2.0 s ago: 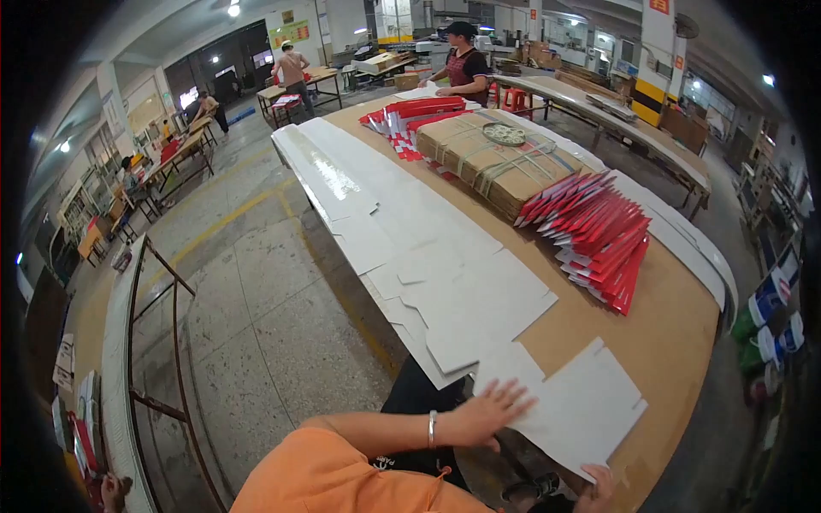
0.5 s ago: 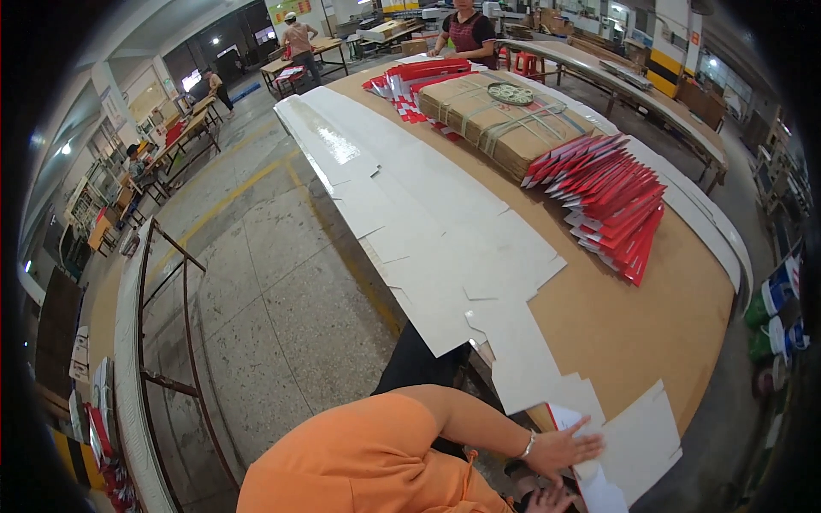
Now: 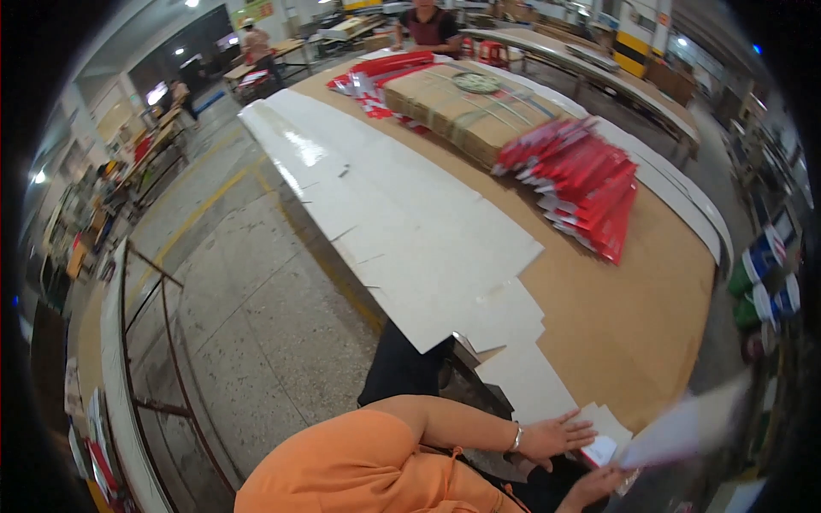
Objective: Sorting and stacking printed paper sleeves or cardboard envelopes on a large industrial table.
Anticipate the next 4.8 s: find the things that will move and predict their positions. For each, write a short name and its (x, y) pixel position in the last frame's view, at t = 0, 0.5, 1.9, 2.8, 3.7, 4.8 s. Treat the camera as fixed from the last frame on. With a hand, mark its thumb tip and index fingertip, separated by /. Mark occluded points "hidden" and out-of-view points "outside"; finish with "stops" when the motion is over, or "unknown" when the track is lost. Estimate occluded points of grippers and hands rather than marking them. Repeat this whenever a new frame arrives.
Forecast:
red and white cardboard box blank: (593, 430) (595, 397) (605, 401) (609, 414) (610, 412) (624, 246)
left hand: (542, 473)/(595, 439) (491, 390)/(519, 386) (549, 338)/(541, 318) (549, 403)/(570, 383) (582, 383)/(600, 349) (406, 341)/(425, 321)
right hand: (609, 468)/(621, 462) (616, 461)/(627, 440) (541, 434)/(575, 409) (562, 443)/(570, 415) (546, 455)/(563, 434) (624, 250)/(636, 241)

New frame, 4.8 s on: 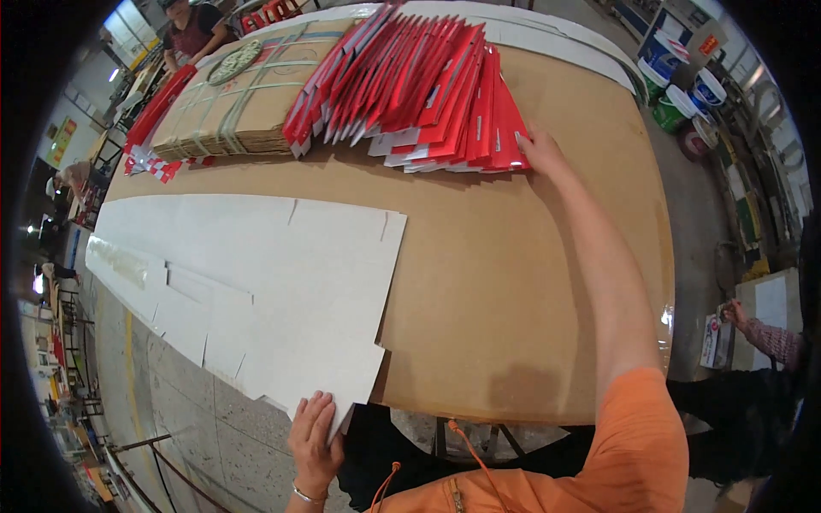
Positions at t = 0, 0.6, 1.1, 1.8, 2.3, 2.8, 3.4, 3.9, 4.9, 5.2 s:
red and white cardboard box blank: (282, 295) (483, 397) (526, 382) (547, 373) (564, 364) (591, 364) (580, 363) (573, 356) (590, 351) (590, 348)
left hand: (330, 429)/(329, 403) (413, 409)/(426, 379) (490, 388)/(497, 372) (570, 415)/(587, 373) (543, 440)/(567, 388) (454, 384)/(460, 377) (434, 424)/(452, 374) (446, 334)/(414, 303) (501, 381)/(513, 345) (506, 373)/(510, 329)
right hand: (513, 136)/(522, 117) (606, 408)/(599, 409) (616, 423)/(626, 412) (578, 412)/(571, 393) (610, 383)/(615, 360) (626, 377)/(632, 349) (532, 417)/(546, 377) (531, 417)/(549, 378) (554, 404)/(540, 384) (559, 404)/(543, 383)

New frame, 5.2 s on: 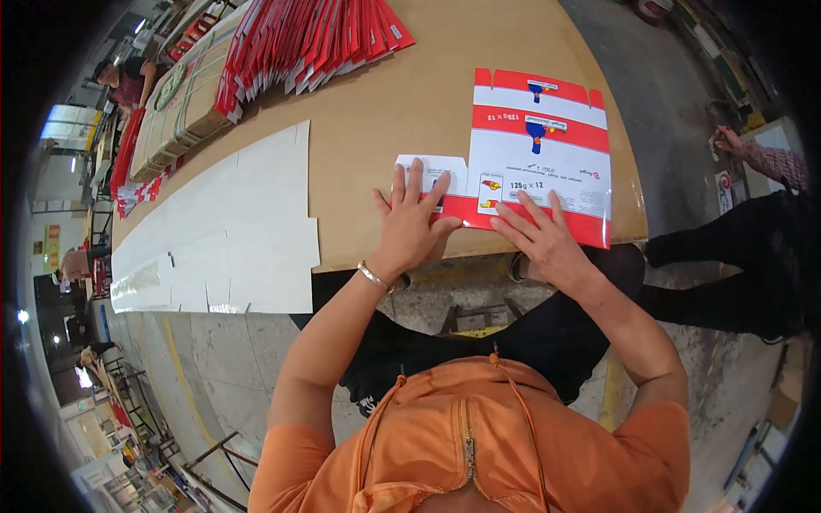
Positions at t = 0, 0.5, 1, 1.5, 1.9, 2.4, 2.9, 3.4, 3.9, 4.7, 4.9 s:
red and white cardboard box blank: (526, 167) (559, 192) (500, 39) (399, 23) stops
red and white cardboard box blank: (244, 228) (244, 228) (244, 228) (261, 235) (395, 214) (481, 215) (488, 195) (531, 202) (491, 177) (497, 178) (507, 180)
left hand: (457, 222)/(445, 177) (499, 268)/(483, 224) (335, 319)/(301, 285) (307, 277)/(302, 260) (395, 283)/(381, 242) (452, 237)/(447, 224) (516, 223)/(510, 192) (526, 274)/(535, 210) (409, 284)/(420, 246) (414, 273)/(402, 214) (358, 254)/(343, 209)
right hand: (531, 245)/(496, 220) (540, 298)/(544, 272) (568, 57)/(562, 41) (398, 105)/(382, 72) (549, 230)/(546, 223) (610, 270)/(621, 249) (624, 237)/(651, 227) (592, 232)/(595, 220) (592, 204)/(574, 176) (499, 260)/(489, 215) unknown

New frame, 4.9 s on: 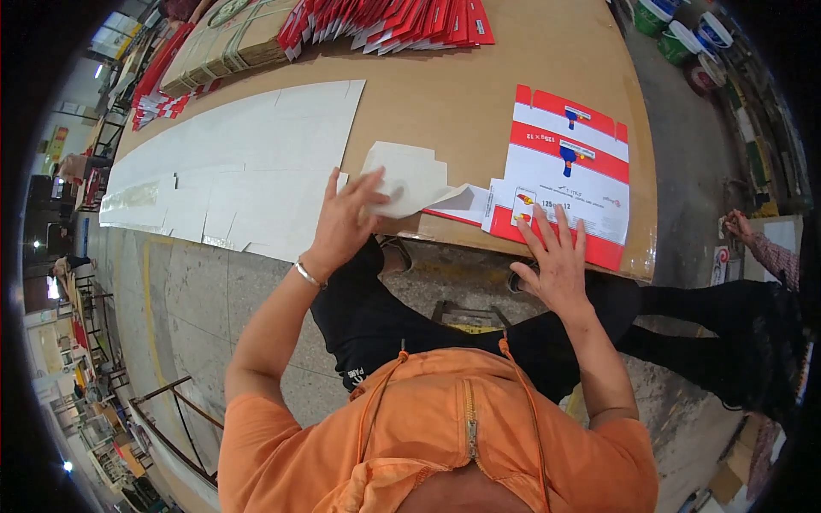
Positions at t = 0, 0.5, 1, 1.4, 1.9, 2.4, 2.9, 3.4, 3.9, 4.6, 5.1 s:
red and white cardboard box blank: (541, 190) (541, 184) (549, 177) (554, 189) (553, 190) (553, 192) (582, 129) (473, 16) (480, 19) stops
red and white cardboard box blank: (267, 169) (267, 169) (267, 169) (267, 169) (267, 169) (267, 169) (267, 169) (264, 155) (394, 193) (483, 213) (506, 194)
left hand: (382, 219)/(382, 171) (422, 172)/(420, 166) (463, 219)/(479, 181) (477, 223)/(487, 189) (479, 223)/(482, 184) (503, 181)/(484, 146) (347, 259)/(313, 214) (299, 252)/(299, 237) (425, 270)/(416, 217) (493, 237)/(493, 204) (538, 230)/(532, 204)

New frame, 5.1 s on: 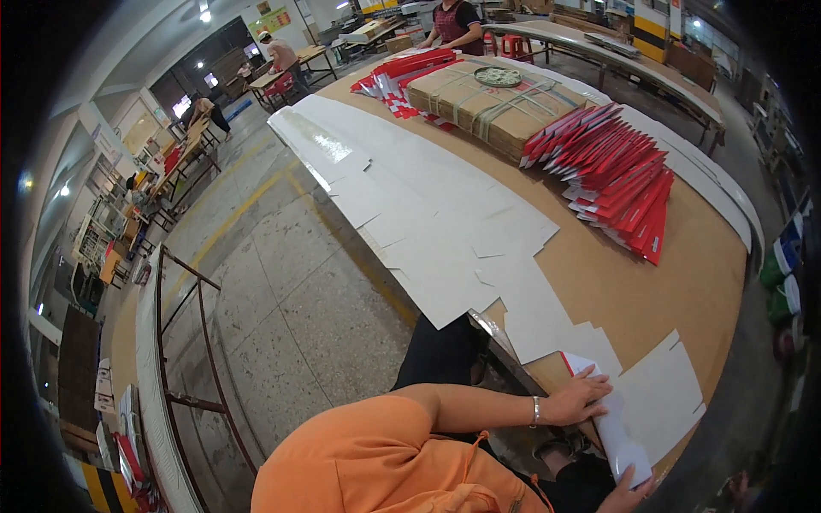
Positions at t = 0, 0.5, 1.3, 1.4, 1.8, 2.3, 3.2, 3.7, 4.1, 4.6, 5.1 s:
red and white cardboard box blank: (597, 378) (610, 400) (624, 375) (628, 378) (638, 399) (626, 383) (631, 397) (639, 400) (637, 399) (643, 400) (644, 398)
left hand: (601, 417)/(608, 397) (586, 454)/(622, 432) (528, 399)/(564, 386) (519, 386)/(552, 379) (552, 364)/(552, 357) (559, 400)/(583, 353) (555, 338)/(563, 323) (568, 397)/(594, 375) (568, 396)/(591, 375) (569, 402)/(593, 382) unknown
right hand: (633, 463)/(655, 470) (593, 456)/(592, 442) (635, 450)/(642, 427) (638, 453)/(646, 429) (639, 461)/(659, 435) (567, 424)/(595, 393) (577, 430)/(595, 401) (592, 433)/(595, 397) (584, 433)/(587, 404) (589, 440)/(591, 410) unknown

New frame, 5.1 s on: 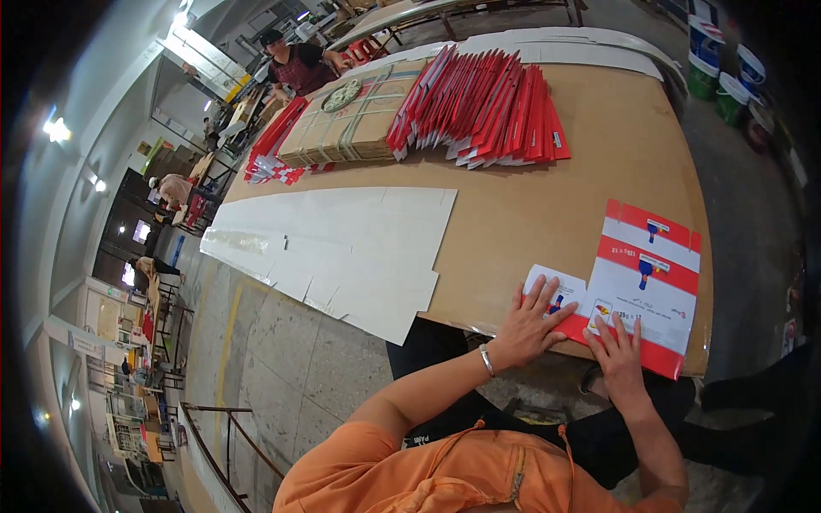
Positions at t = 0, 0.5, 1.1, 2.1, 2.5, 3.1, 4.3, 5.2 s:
red and white cardboard box blank: (629, 293) (629, 290) (626, 300) (602, 128) (556, 132) stops
red and white cardboard box blank: (366, 253) (366, 253) (366, 253) (366, 253) (377, 244) (547, 304) (597, 322) (603, 287)

